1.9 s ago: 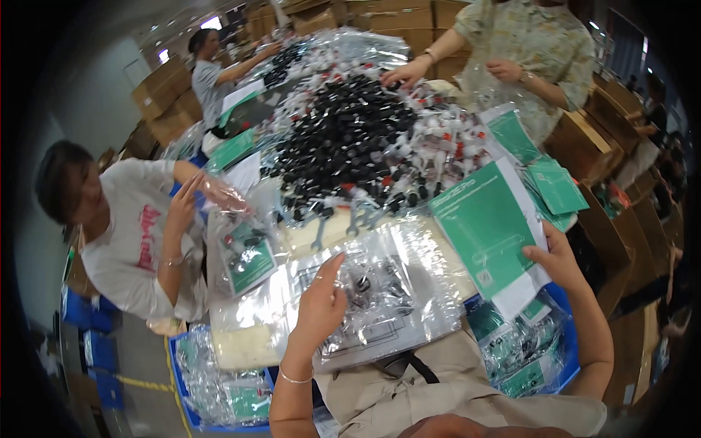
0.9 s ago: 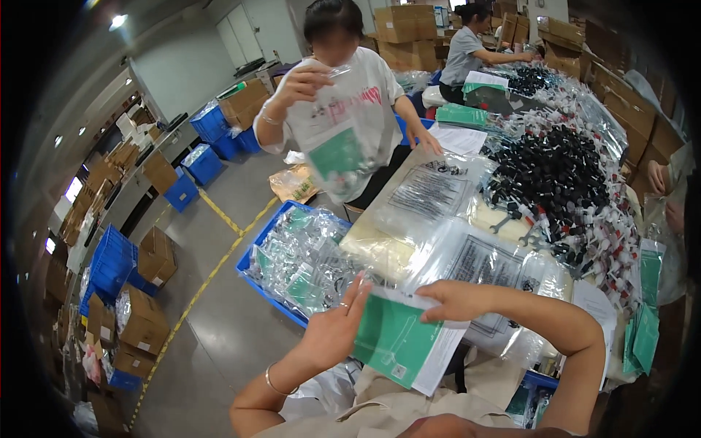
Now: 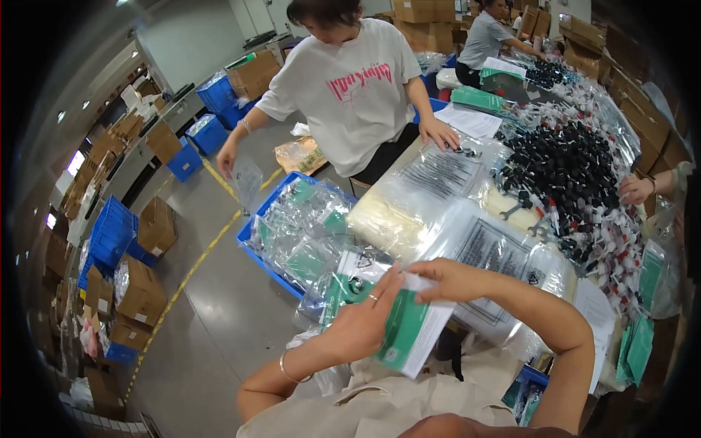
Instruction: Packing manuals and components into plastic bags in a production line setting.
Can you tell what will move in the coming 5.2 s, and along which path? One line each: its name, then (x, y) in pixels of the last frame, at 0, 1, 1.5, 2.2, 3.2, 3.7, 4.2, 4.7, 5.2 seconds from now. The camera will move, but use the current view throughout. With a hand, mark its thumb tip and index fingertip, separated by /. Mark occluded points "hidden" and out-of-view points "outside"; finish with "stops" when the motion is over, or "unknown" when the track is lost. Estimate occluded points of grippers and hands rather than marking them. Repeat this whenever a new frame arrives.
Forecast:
green manual with white sheet: (396, 323) (361, 307) (370, 303) (403, 293) (395, 286) (392, 282) (386, 277) stops
clear plastic bag: (345, 293) (368, 301) (365, 282) (405, 285) (392, 278) (390, 274) (385, 270) (381, 270) (378, 270)
small metal wrench: hidden hidden hidden hidden hidden hidden (536, 177) (546, 163) (426, 249)
left hand: (377, 325)/(398, 274) (406, 325)/(437, 285) (329, 272)/(355, 253) (385, 280)/(414, 265) (381, 281)/(406, 263) (376, 278)/(401, 260) (367, 276)/(389, 255) (365, 281)/(389, 252) (362, 291)/(376, 250)
right hand: (417, 303)/(401, 281) (387, 306)/(382, 298) (538, 248)/(538, 233) (559, 254)/(564, 244) (556, 234)/(561, 224) (529, 196)/(529, 197) (535, 181)/(533, 177) (531, 162)/(536, 166) (418, 261)/(426, 253)

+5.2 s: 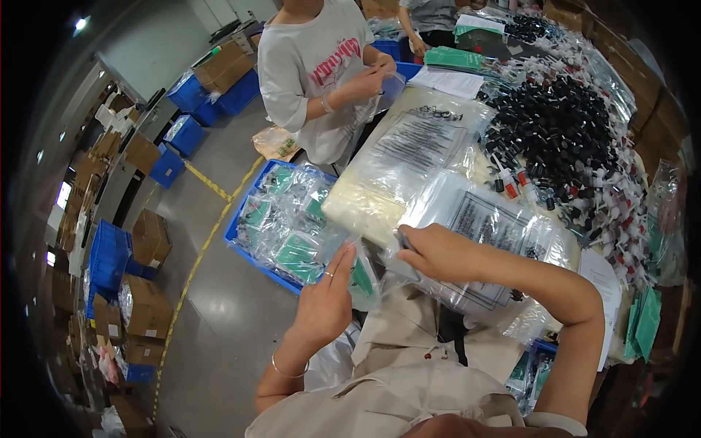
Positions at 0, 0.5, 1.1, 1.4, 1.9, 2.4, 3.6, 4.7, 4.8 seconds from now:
green manual with white sheet: (359, 278) (353, 265) hidden hidden hidden hidden hidden hidden hidden
clear plastic bag: (355, 268) (361, 264) (384, 298) (368, 292) (361, 279) (366, 279) (362, 277) (346, 281) (344, 283)
handful of black knobs and red-capped bottles: hidden hidden hidden hidden hidden hidden (555, 193) (451, 216) (427, 235)
left hand: (341, 293)/(349, 248) (366, 296)/(374, 250) (374, 299)/(392, 254) (340, 292)/(348, 244) (327, 281)/(334, 234) (329, 283)/(342, 234) (328, 281)/(337, 234) (319, 295)/(318, 250) (320, 298)/(317, 252)
right hand: (397, 254)/(405, 242) (371, 264)/(370, 266) (322, 277)/(327, 276) (365, 296)/(362, 282) (590, 220)/(589, 216) (594, 213)/(595, 203) (556, 176)/(551, 178) (448, 229)/(448, 206) (425, 251)/(426, 224)

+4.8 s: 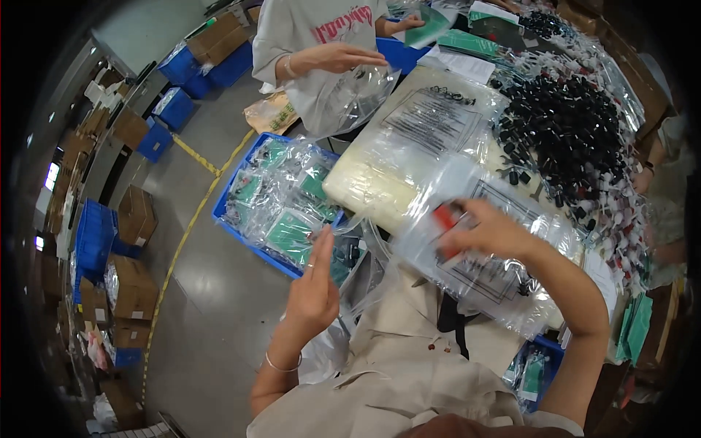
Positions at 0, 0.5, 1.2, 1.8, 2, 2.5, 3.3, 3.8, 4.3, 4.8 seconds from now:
clear plastic bag: (355, 268) (384, 286) (363, 285) outside outside (576, 400) hidden hidden hidden hidden
handful of black knobs and red-capped bottles: (449, 222) (385, 281) hidden hidden hidden hidden hidden hidden hidden hidden
clear plastic bag: (484, 263) (484, 263) (484, 263) (484, 263) (484, 263) (484, 263) (484, 263) (496, 243) (487, 240) (488, 241)
left hand: (326, 283)/(328, 232) (364, 306)/(371, 260) (307, 303)/(329, 250) (595, 389)/(632, 320) (608, 356)/(628, 313) (577, 301)/(588, 288) (538, 294)/(540, 282) (536, 293)/(541, 283) (518, 281)/(526, 263) (520, 264)/(522, 262)
right hand: (449, 241)/(447, 210) (365, 268)/(367, 274) (407, 320)/(403, 303) (580, 437)/(592, 427) outside (593, 403)/(597, 403) (531, 373)/(533, 357) (548, 289)/(543, 290) (523, 271)/(521, 280) (529, 265)/(520, 270)

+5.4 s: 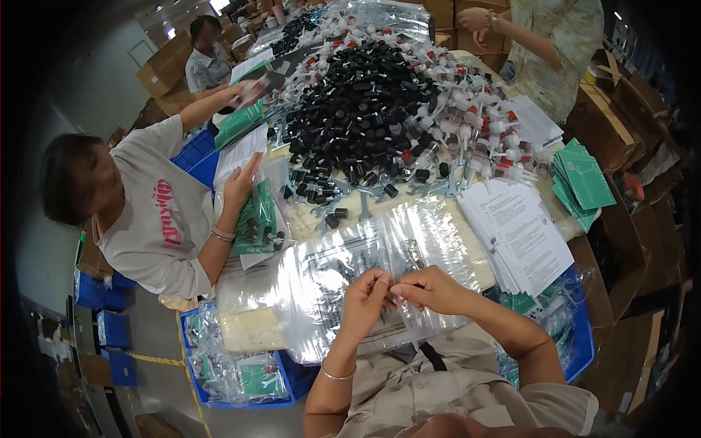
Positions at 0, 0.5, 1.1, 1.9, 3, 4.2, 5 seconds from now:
clear plastic bag: (356, 287) (358, 285) (355, 288) (369, 287) (378, 286) (366, 314) (369, 320)
white instruction sheet: (519, 233) (519, 233) (519, 233) (519, 233) (514, 234) (382, 252) (387, 267)
green manual: (586, 177) (586, 177) (586, 177) (586, 177) (586, 177) (584, 180) (393, 253)
left hand: (386, 277)/(393, 278) (393, 280)/(396, 281) (395, 285)/(395, 286) (369, 282)/(371, 258) (361, 266)/(372, 237) (365, 260)/(367, 247) (348, 257)/(362, 249)
right hand: (396, 290)/(401, 302) (397, 287)/(401, 294) (392, 283)/(398, 293) (387, 273)/(398, 291) (562, 258)/(569, 258) (582, 215)/(579, 194) (458, 266)/(436, 269)

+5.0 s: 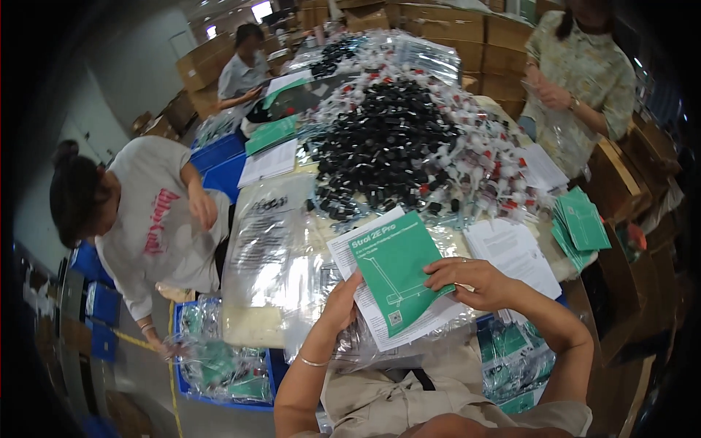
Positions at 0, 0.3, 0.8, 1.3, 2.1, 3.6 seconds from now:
clear plastic bag: (367, 334) (369, 329) (357, 284) (340, 256) (203, 411) (277, 386)
white instruction sheet: (392, 285) (377, 273) (377, 226) (408, 170) (322, 349) (278, 391)
green manual: (401, 270) (374, 267) (375, 222) (407, 167) (316, 350) (278, 398)
left hand: (358, 271)/(371, 267) (354, 274)/(358, 265) (359, 233)/(368, 227) (310, 220)/(319, 204) (207, 436)/(186, 404) (276, 412)/(255, 381)
right hand: (457, 287)/(437, 287) (428, 273)/(413, 252) (425, 237)/(420, 230) (442, 197)/(439, 190) (331, 306)/(327, 307) (295, 361)/(288, 355)

